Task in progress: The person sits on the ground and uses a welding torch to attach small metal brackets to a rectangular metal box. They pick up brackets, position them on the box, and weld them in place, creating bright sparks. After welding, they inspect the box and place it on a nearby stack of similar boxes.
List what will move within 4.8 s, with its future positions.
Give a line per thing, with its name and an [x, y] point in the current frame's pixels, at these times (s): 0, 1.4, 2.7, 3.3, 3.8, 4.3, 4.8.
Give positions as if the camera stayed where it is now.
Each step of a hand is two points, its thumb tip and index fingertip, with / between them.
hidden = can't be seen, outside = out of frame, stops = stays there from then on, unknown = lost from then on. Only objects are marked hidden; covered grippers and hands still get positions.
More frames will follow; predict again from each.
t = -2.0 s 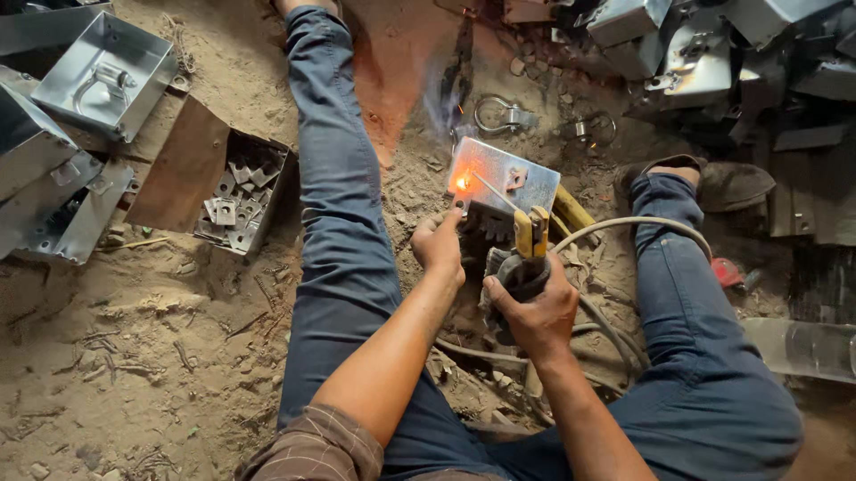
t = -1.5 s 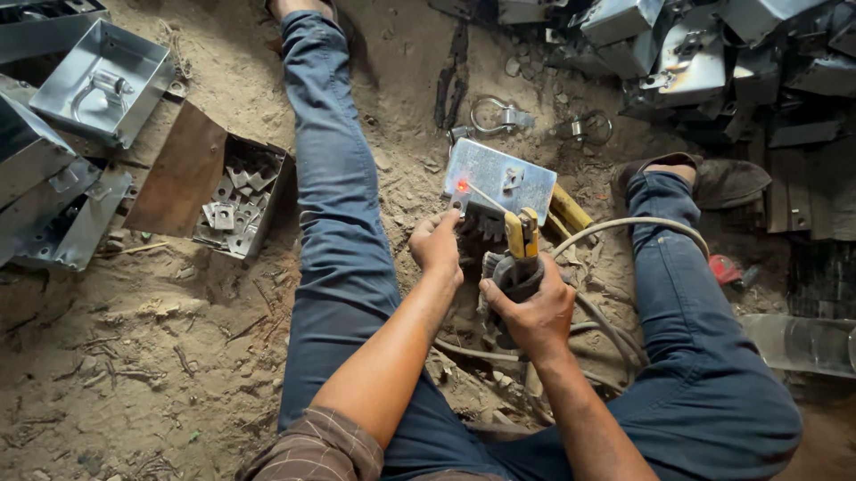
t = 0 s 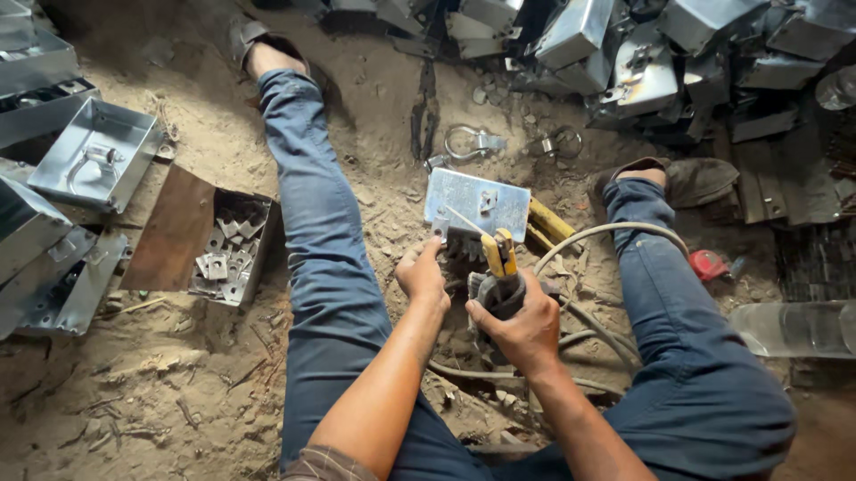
left hand: [434, 240]/[435, 244] [434, 240]/[433, 247] [402, 239]/[431, 245] [403, 240]/[430, 246] [402, 241]/[429, 244] [417, 237]/[429, 247] [431, 242]/[433, 245]

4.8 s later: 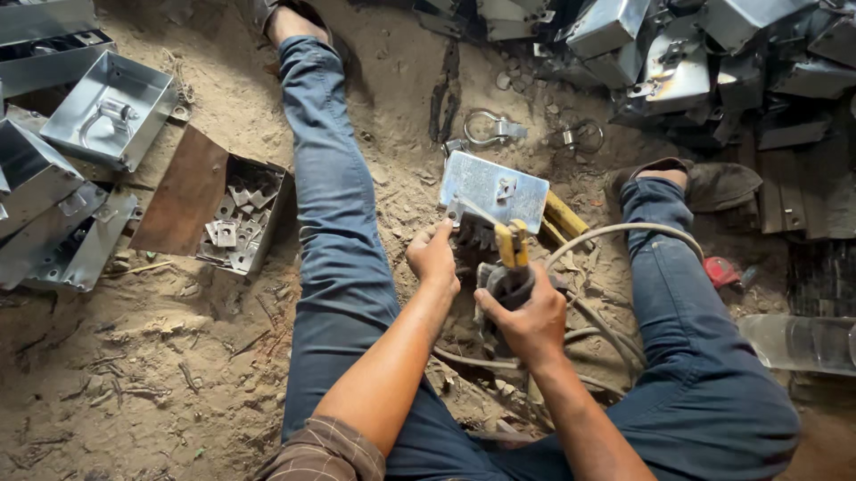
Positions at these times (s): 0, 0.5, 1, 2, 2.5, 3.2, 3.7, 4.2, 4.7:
left hand: [447, 220]/[449, 223] [447, 219]/[447, 223] [447, 219]/[448, 223] [446, 220]/[449, 224] [447, 219]/[449, 223] [447, 221]/[448, 225] [440, 219]/[446, 225] [440, 218]/[456, 226] [422, 222]/[452, 226]

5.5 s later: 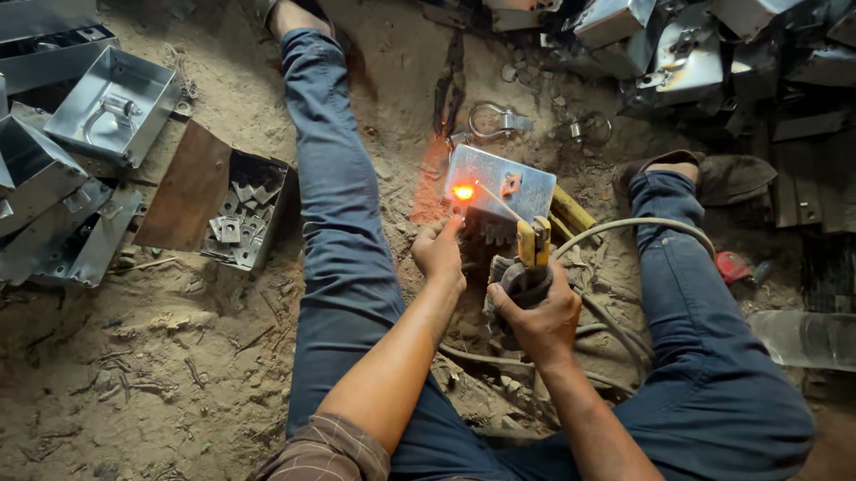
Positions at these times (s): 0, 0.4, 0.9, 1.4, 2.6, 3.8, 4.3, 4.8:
yellow welding electrode holder: [532, 254] [533, 255] [526, 264] [523, 268] [518, 262] [530, 258] [526, 251] [509, 215]
left hand: [456, 219]/[453, 222] [456, 218]/[454, 221] [436, 207]/[442, 221] [398, 188]/[400, 192] [395, 187]/[401, 190] [391, 187]/[398, 193] [388, 187]/[396, 195] [382, 184]/[391, 188]
right hand: [493, 287]/[525, 267] [493, 289]/[524, 271] [490, 297]/[521, 278] [489, 298]/[518, 277] [488, 297]/[514, 278] [492, 289]/[523, 273] [496, 289]/[521, 269] [492, 264]/[517, 232]

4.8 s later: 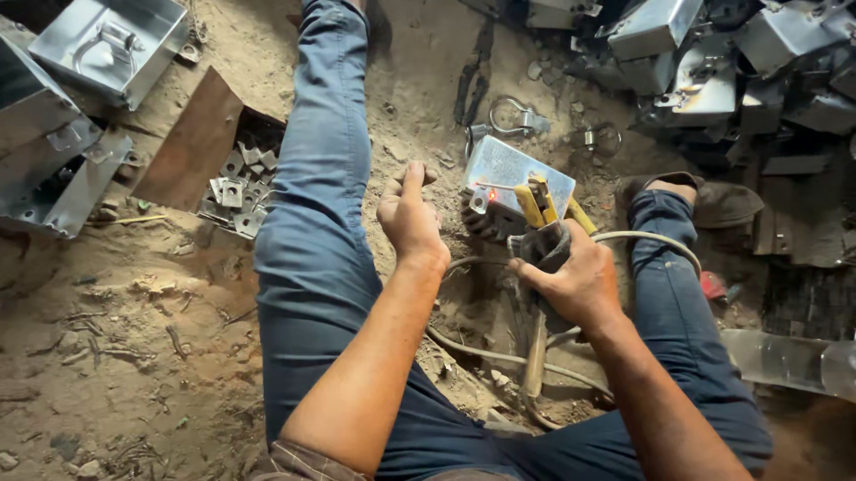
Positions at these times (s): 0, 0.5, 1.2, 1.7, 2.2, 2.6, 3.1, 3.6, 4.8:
yellow welding electrode holder: [539, 218] [550, 213] [535, 219] [531, 226] [604, 225] [546, 230] [531, 227] [535, 229] [576, 242]
right hand: [515, 265]/[542, 236] [516, 260]/[546, 232] [514, 267]/[542, 232] [525, 276]/[544, 246] [563, 254]/[573, 246] [522, 279]/[547, 245] [513, 277]/[540, 239] [515, 276]/[541, 250] [538, 280]/[565, 261]

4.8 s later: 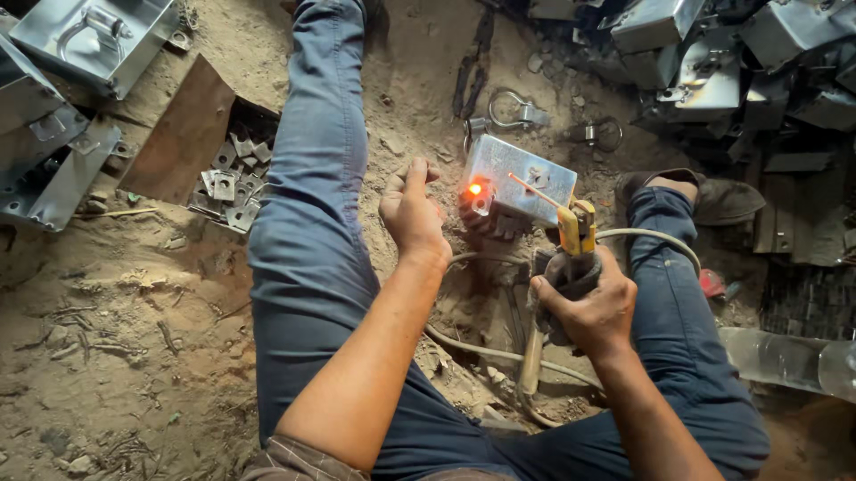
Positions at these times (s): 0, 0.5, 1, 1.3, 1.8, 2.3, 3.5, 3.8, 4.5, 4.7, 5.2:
yellow welding electrode holder: [575, 240] [570, 245] [563, 251] [561, 251] [570, 261] [613, 283] [622, 284] [599, 280] [559, 278] stops
small metal bracket with hole: hidden hidden hidden hidden hidden [422, 184] [450, 182] [448, 173] [453, 195] stops
left hand: [414, 159]/[422, 166] [414, 161]/[423, 167] [415, 162]/[424, 166] [417, 162]/[425, 168] [419, 164]/[425, 170] [434, 193]/[427, 168] [455, 179]/[444, 162] [448, 183]/[441, 154] [454, 202]/[450, 178] stops
right hand: [536, 279]/[564, 260] [532, 284]/[559, 262] [524, 289]/[555, 259] [523, 289]/[553, 259] [529, 297]/[558, 276] [560, 306]/[585, 292] [567, 304]/[597, 286] [551, 306]/[580, 287] [519, 300]/[546, 279] stops

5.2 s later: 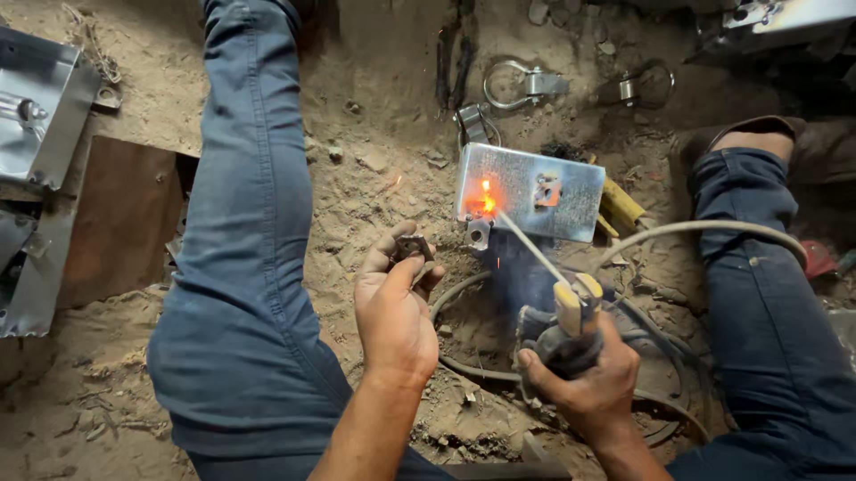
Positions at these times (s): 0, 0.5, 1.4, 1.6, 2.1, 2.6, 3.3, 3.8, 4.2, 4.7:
yellow welding electrode holder: [578, 317] [568, 312] [634, 322] [639, 321] [637, 329] [657, 330] [664, 321] [692, 323] [714, 335] [731, 345]
small metal bracket with hole: [413, 249] [417, 249] [412, 240] [420, 239] [448, 232] [475, 243] [472, 274] [475, 263] [466, 63] hidden
rectangular galvanized metal box: [530, 192] [530, 192] [530, 192] [530, 192] [530, 192] [530, 192] [530, 192] [530, 192] [530, 192] [484, 178]
left hand: [418, 257]/[408, 226] [421, 256]/[411, 225] [413, 246]/[407, 218] [422, 246]/[417, 213] [445, 247]/[433, 213] [468, 262]/[459, 223] [464, 279]/[469, 260] [464, 276]/[465, 247] [466, 71]/[450, 64] [462, 97]/[448, 81]
right hand: [529, 354]/[564, 319] [524, 353]/[553, 322] [557, 348]/[604, 308] [567, 347]/[611, 310] [563, 361]/[607, 321] [571, 363]/[618, 340] [577, 348]/[625, 336] [594, 344]/[643, 339] [608, 356]/[654, 345] [620, 365]/[672, 344]

